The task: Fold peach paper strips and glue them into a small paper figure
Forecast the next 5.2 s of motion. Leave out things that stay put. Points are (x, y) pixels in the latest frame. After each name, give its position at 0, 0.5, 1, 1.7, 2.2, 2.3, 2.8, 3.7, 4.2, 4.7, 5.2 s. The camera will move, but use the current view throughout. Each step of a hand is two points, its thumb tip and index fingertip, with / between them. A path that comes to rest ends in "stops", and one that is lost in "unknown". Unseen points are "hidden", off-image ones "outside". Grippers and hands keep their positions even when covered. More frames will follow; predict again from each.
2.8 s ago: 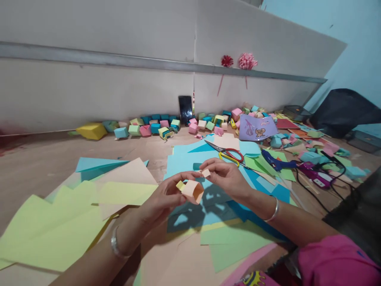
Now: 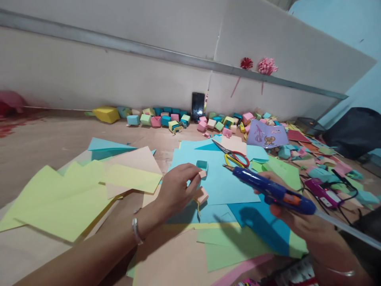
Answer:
small peach paper box with yellow strip: (201, 196) (201, 196) (201, 196) (201, 196) (201, 196) (201, 196) (201, 196) (196, 187) (193, 177) (196, 177) (196, 180)
tiny folded peach paper piece: (202, 174) (202, 175) (202, 176) (200, 172) (199, 172) (199, 172) (199, 164) (205, 164) hidden hidden hidden
blue hot glue gun: (274, 191) (245, 194) (240, 192) (283, 160) (280, 145) (271, 145) (274, 153) stops
left hand: (199, 174)/(204, 177) (200, 174)/(203, 176) (200, 176)/(202, 178) (199, 174)/(200, 173) (199, 174)/(198, 175) (198, 174)/(198, 175) (198, 168)/(199, 177) (197, 193)/(196, 183) (193, 181)/(194, 172) (196, 182)/(196, 173) (194, 181)/(197, 177)
right hand: (268, 201)/(260, 182) (244, 211)/(242, 208) (241, 206)/(238, 199) (302, 170)/(289, 158) (289, 156)/(284, 144) (280, 153)/(279, 145) (228, 170)/(222, 164) (207, 164)/(205, 165) (200, 173)/(200, 180) (202, 169)/(197, 167) (200, 169)/(199, 171)

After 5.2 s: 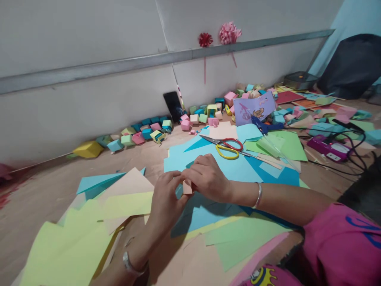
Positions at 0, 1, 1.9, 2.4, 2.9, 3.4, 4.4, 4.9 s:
small peach paper box with yellow strip: (188, 187) (191, 183) (191, 186) (189, 184) (177, 172) (171, 169) (187, 162) (193, 162)
small teal paper box: (190, 171) (190, 171) (190, 171) (190, 171) (190, 171) (193, 169) (199, 162) (201, 173)
left hand: (188, 188)/(189, 182) (189, 191)/(190, 181) (190, 195)/(190, 186) (190, 186)/(189, 185) (178, 173)/(181, 175) (172, 171)/(174, 172) (190, 162)/(188, 161) (193, 163)/(188, 157)
right hand: (187, 176)/(187, 177) (187, 174)/(186, 173) (189, 177)/(182, 171) (186, 179)/(179, 166) (186, 177)/(176, 163) (200, 180)/(186, 160) (194, 167)/(191, 164) (209, 168)/(194, 155)

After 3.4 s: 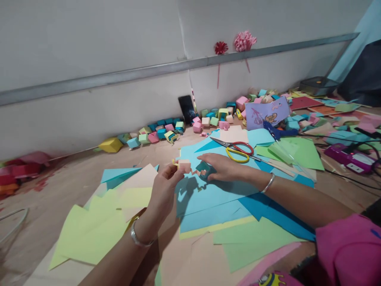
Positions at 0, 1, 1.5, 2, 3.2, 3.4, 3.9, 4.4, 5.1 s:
small peach paper box with yellow strip: (185, 166) (198, 161) (203, 161) hidden (204, 164) stops
small teal paper box: (203, 168) (209, 162) (210, 173) (208, 166) stops
left hand: (185, 168)/(186, 169) (202, 161)/(200, 160) (205, 162)/(200, 157) unknown
right hand: (209, 180)/(197, 159) (205, 167)/(202, 163) (218, 169)/(205, 155) (207, 166)/(206, 161) (212, 173)/(206, 164) (212, 172)/(207, 166) (211, 171)/(205, 163) (210, 174)/(207, 167) (207, 176)/(205, 166)

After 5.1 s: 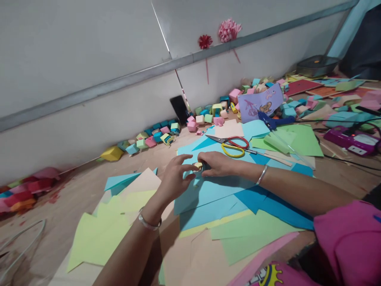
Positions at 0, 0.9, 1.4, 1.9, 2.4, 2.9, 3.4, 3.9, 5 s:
small teal paper box: (203, 167) (189, 163) (186, 167) (187, 164) (192, 168) (175, 129) (183, 127) stops
wide yellow paper strip: (140, 201) (140, 201) (140, 201) (140, 201) (140, 201) (140, 201) (140, 201) (140, 201) (154, 203)
left hand: (192, 172)/(198, 169) (192, 170)/(193, 154) (191, 177)/(196, 154) unknown
right hand: (202, 175)/(200, 165) (198, 167)/(193, 158) (199, 171)/(188, 161) (199, 154)/(195, 155) (198, 174)/(191, 163) (177, 132)/(178, 128) (184, 127)/(185, 123) (183, 125)/(182, 120) (214, 175)/(208, 175)

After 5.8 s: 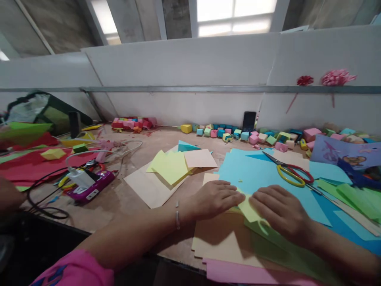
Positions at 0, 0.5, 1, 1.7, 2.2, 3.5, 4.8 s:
wide yellow paper strip: (249, 210) (313, 201) (326, 207) (310, 197) stops
creased peach paper square: (200, 159) (200, 159) (200, 159) (203, 154) (186, 124) (197, 135) (227, 162)
large light blue paper sheet: (265, 176) (265, 176) (265, 176) (265, 176) (265, 176) (257, 178) (236, 203)
left hand: (236, 202)/(243, 199) (223, 190)/(228, 193) unknown
right hand: (263, 209)/(249, 204) (342, 217)/(314, 207) (367, 237)/(331, 217) outside/(224, 281) (235, 198)/(232, 182) (242, 192)/(239, 193) (278, 180)/(272, 173)

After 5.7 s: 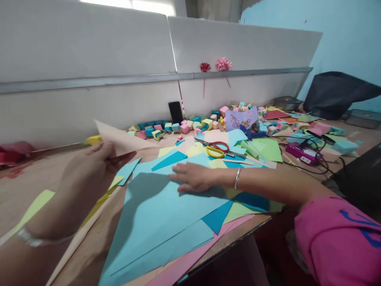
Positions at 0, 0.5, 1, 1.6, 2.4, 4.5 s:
creased peach paper square: (160, 154) (161, 147) (159, 153) (182, 157) (178, 179) (175, 166)
right hand: (179, 187)/(173, 174) (160, 203)/(157, 184) (187, 157)/(188, 156) (195, 132)/(198, 135) (166, 159)/(164, 163) (252, 155)/(255, 159)

